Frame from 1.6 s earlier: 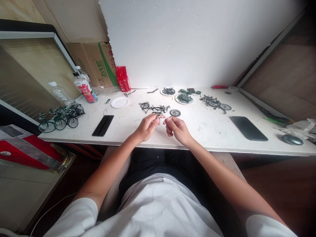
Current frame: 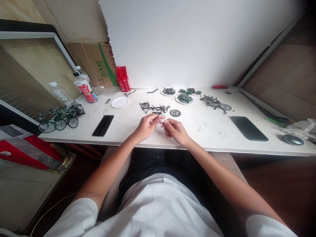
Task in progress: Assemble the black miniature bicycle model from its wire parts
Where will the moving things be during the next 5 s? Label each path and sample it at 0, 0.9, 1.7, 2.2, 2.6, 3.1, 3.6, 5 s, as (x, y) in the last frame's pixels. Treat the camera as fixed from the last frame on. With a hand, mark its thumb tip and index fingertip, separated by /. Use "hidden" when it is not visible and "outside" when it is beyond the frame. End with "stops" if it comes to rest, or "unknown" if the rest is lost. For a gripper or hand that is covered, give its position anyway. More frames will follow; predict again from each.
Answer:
black miniature bicycle frame: (147, 108) (147, 108) (147, 108) (147, 108) (147, 108) (147, 108) (146, 108) (141, 102)
small thin screwdriver: (164, 122) (164, 122) (166, 120) (173, 122) (174, 124) hidden hidden (170, 123)
tiny pedal crank piece: (159, 117) (158, 119) (156, 118) (156, 120) (155, 119) (161, 123) (165, 121) (172, 117)
left hand: (162, 118)/(165, 119) (163, 121)/(164, 119) (161, 121)/(161, 120) (160, 124)/(157, 121) (159, 122)/(158, 118) (164, 128)/(162, 115) (143, 108)/(140, 110) (139, 103)/(139, 105)
right hand: (165, 120)/(163, 127) (165, 121)/(163, 129) (168, 118)/(166, 125) (169, 122)/(170, 123) (167, 122)/(166, 122) (164, 124)/(164, 124) (165, 121)/(166, 123) (174, 116)/(173, 115)

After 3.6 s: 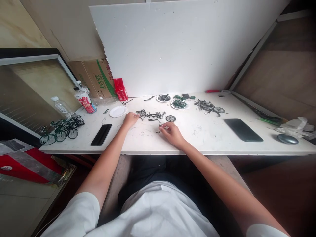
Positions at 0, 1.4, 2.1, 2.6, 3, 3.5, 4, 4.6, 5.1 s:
black miniature bicycle frame: (142, 115) (138, 110) (152, 125) (153, 125) (154, 125) (154, 126) stops
tiny pedal crank piece: (160, 128) (167, 123) (163, 125) (160, 125) (159, 127) (159, 126) (159, 127) stops
left hand: (140, 116)/(138, 117) (136, 111)/(136, 113) (152, 122)/(152, 124) (152, 127)/(154, 130) (153, 126)/(154, 130) (155, 127)/(155, 131) stops
right hand: (160, 127)/(161, 130) (168, 122)/(167, 121) (164, 123)/(166, 123) (159, 128)/(162, 121) (159, 128)/(160, 127) (159, 128)/(160, 124) (160, 127)/(161, 126) (159, 127)/(156, 124) (159, 128)/(155, 124)

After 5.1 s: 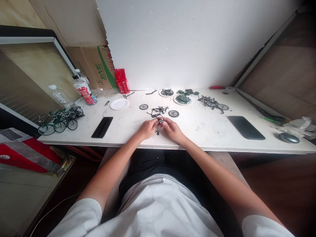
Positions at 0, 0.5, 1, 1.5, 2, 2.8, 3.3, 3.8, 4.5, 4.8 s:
black miniature bicycle frame: (159, 122) (158, 123) (159, 123) (159, 119) (161, 116) (162, 121) (162, 123) (163, 124) (144, 107) (139, 105)
left hand: (158, 123)/(158, 126) (159, 124)/(159, 126) (158, 123)/(159, 125) (156, 113)/(164, 116) (158, 113)/(163, 113) (161, 116)/(160, 117) (162, 118)/(160, 120) (162, 119)/(161, 121) (140, 109)/(141, 108) (137, 109)/(137, 107)
right hand: (163, 122)/(158, 118) (163, 123)/(159, 119) (164, 124)/(159, 118) (165, 122)/(163, 114) (165, 120)/(170, 113) (168, 120)/(168, 119) (167, 123)/(171, 123) (167, 123)/(171, 124) (173, 114)/(171, 119) (171, 116)/(169, 120)

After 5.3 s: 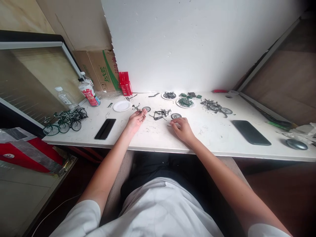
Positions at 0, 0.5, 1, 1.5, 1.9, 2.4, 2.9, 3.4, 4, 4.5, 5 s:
black miniature bicycle frame: (138, 109) (140, 112) (142, 113) (143, 114) (144, 114) stops
black miniature bicycle fork piece: hidden hidden hidden hidden hidden hidden (165, 112) (162, 112) (160, 111) (160, 111) (156, 117)
left hand: (144, 114)/(141, 112) (147, 115)/(145, 114) (149, 116)/(147, 115) (148, 118)/(147, 115) stops
right hand: (171, 122)/(170, 125) (164, 133)/(162, 124) (165, 131)/(163, 124) (165, 131)/(163, 124) (165, 131)/(164, 125) (165, 130)/(164, 125) (165, 131)/(164, 125) (164, 116)/(160, 110) (162, 114)/(160, 112) (161, 111)/(161, 110) (159, 117)/(158, 116)

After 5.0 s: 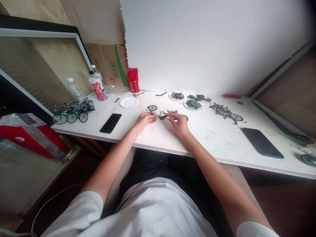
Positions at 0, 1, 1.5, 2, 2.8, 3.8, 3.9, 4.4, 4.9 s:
black miniature bicycle frame: (152, 114) (157, 114) (160, 113) stops
left hand: (155, 115)/(156, 114) (158, 116)/(158, 115) (159, 117)/(159, 115) (160, 119)/(160, 116) (161, 120)/(160, 116) stops
right hand: (166, 116)/(165, 115) (165, 120)/(164, 118) (163, 122)/(162, 120) stops

